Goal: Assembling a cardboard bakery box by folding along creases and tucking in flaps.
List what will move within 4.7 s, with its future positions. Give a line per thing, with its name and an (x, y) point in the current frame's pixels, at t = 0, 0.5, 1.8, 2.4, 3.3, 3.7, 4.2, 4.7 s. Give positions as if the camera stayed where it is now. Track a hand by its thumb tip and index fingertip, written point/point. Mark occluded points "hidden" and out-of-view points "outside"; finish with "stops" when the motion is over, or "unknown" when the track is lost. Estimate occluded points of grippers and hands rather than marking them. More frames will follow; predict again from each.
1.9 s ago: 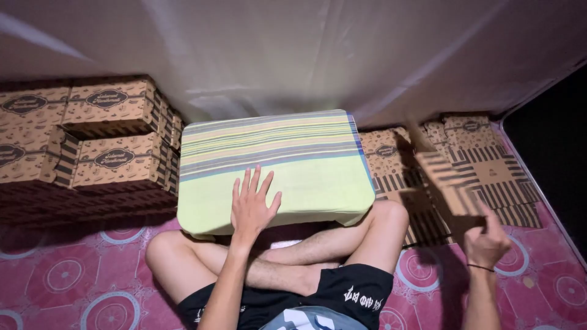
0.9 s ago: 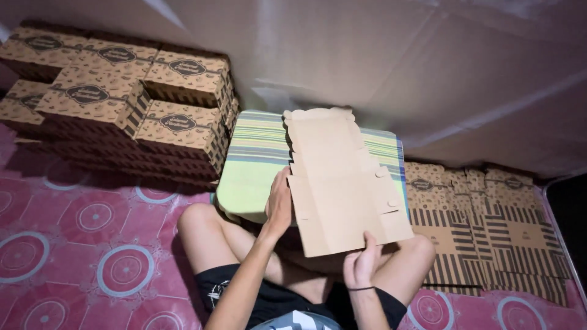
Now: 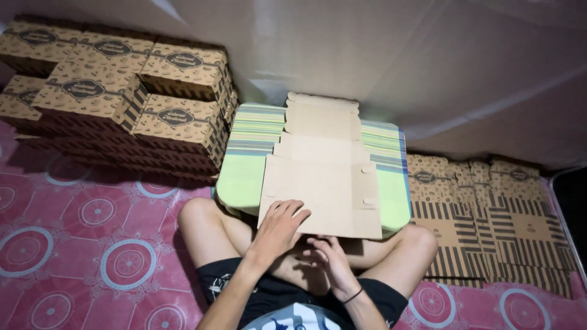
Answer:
brown printed cardboard bakery box blank: (320, 170) (321, 161) stops
left hand: (296, 230)/(307, 211) (308, 197)/(307, 192) (314, 227)/(327, 198) (313, 228)/(320, 199) (311, 225)/(317, 196) (286, 222)/(305, 195) (317, 211)/(318, 199) (325, 200)/(323, 190)
right hand: (320, 243)/(316, 237) (343, 222)/(340, 202) (328, 223)/(330, 188) (318, 228)/(322, 193) (317, 233)/(318, 200) (341, 230)/(338, 197) (351, 210)/(355, 199) (339, 204)/(337, 193)

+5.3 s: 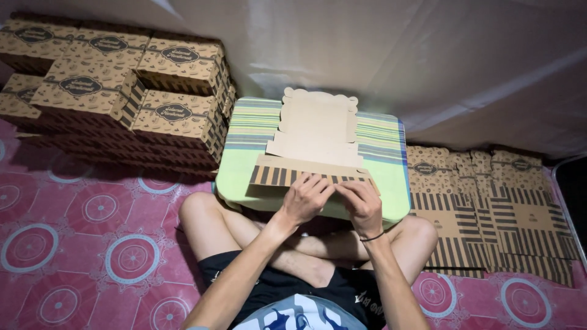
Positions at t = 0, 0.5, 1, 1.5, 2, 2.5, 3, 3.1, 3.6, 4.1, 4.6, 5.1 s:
left hand: (325, 183)/(328, 190) (318, 184)/(320, 187) (297, 187)/(295, 186) (267, 184)/(273, 185) (273, 165)/(270, 165) (279, 150)/(266, 134) (319, 167)/(319, 148) (318, 170)/(319, 150) (318, 171)/(318, 150) (319, 174)/(314, 150) (307, 175)/(293, 148) (316, 171)/(316, 150)
right hand: (344, 188)/(334, 186) (358, 187)/(348, 189) (363, 191)/(352, 192) (377, 197)/(368, 195) (382, 174)/(382, 172) (361, 152)/(371, 146) (321, 166)/(323, 147) (321, 168)/(322, 149) (322, 169)/(323, 148) (321, 168)/(325, 147) (338, 172)/(350, 151) (319, 170)/(321, 147)

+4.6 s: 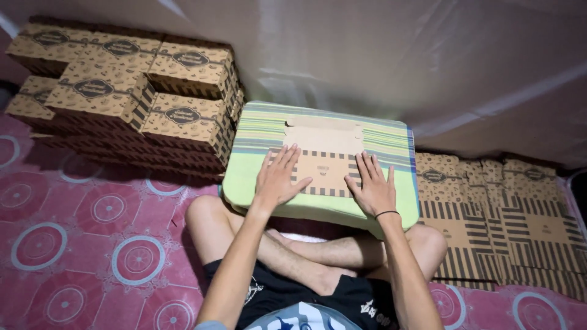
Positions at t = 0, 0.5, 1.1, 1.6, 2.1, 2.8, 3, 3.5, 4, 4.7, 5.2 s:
left hand: (314, 179)/(300, 151) (322, 176)/(323, 154) (299, 174)/(295, 159) (324, 220)/(326, 193) (302, 216)/(300, 192) (309, 214)/(297, 190) (305, 213)/(299, 189) (305, 213)/(296, 190) (357, 233)/(356, 196) (300, 201)/(287, 186) (330, 180)/(325, 154)
right hand: (345, 177)/(357, 155) (326, 174)/(328, 151) (352, 178)/(362, 161) (327, 209)/(328, 186) (325, 211)/(329, 186) (307, 212)/(313, 193) (305, 210)/(303, 189) (354, 209)/(351, 193) (356, 206)/(359, 193) (357, 206)/(356, 193) (329, 174)/(334, 153)

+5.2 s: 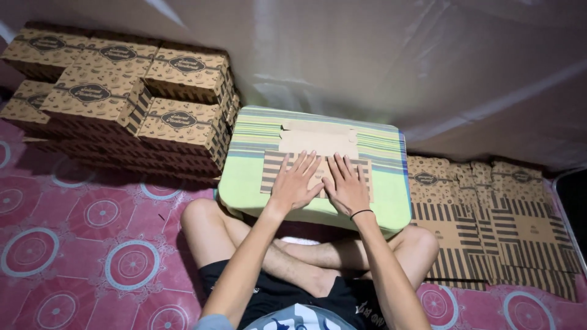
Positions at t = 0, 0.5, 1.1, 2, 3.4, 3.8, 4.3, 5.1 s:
brown printed cardboard bakery box blank: (317, 164) (316, 168) (324, 189) (337, 188) (320, 167) stops
left hand: (325, 185)/(320, 160) (321, 188)/(323, 152) (284, 190)/(285, 187) (287, 217)/(281, 177) (300, 204)/(298, 194) (309, 202)/(310, 203) (309, 204)/(308, 203) (302, 209)/(310, 205)
right hand: (324, 179)/(329, 159) (334, 172)/(334, 152) (383, 187)/(387, 175) (402, 203)/(400, 199) (341, 212)/(333, 206) (344, 214)/(347, 204) (358, 218)/(361, 208) (354, 211)/(341, 213)

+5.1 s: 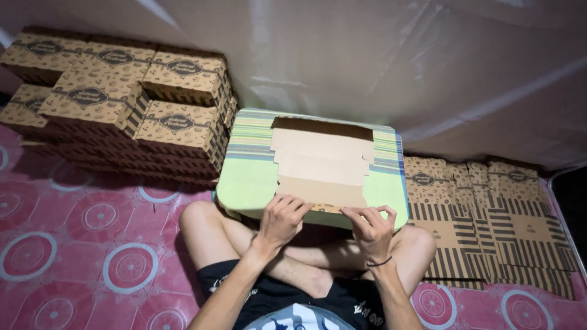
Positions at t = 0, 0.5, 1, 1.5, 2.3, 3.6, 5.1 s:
left hand: (302, 209)/(310, 204) (319, 205)/(323, 209) (324, 202)/(326, 210) (330, 205)/(332, 211) (290, 200)/(303, 200) (311, 202)/(320, 205) (321, 170)/(321, 153)
right hand: (353, 210)/(341, 212) (341, 208)/(332, 208) (344, 210)/(336, 208) (355, 210)/(343, 212) (368, 209)/(354, 209) (347, 215)/(337, 208) (324, 172)/(327, 154)

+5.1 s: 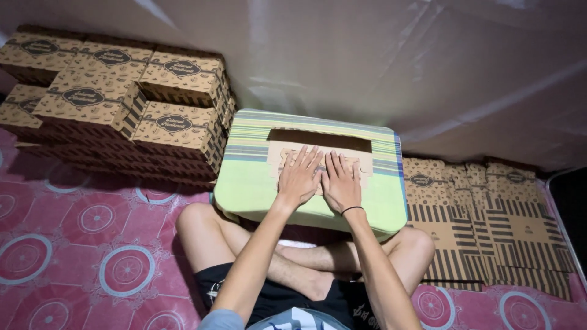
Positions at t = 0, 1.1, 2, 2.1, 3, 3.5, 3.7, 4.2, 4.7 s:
left hand: (320, 171)/(320, 155) (319, 175)/(298, 153) (317, 176)/(308, 156) (316, 177)/(309, 157) (321, 181)/(313, 160) (322, 185)/(328, 178) (325, 209)/(325, 190) (298, 213)/(295, 192) (320, 223)/(319, 198)
right hand: (323, 173)/(326, 155) (323, 174)/(325, 153) (331, 175)/(349, 157) (331, 176)/(346, 158) (328, 179)/(337, 159) (331, 188)/(328, 174) (329, 205)/(325, 183) (347, 217)/(351, 196) (327, 217)/(323, 195)

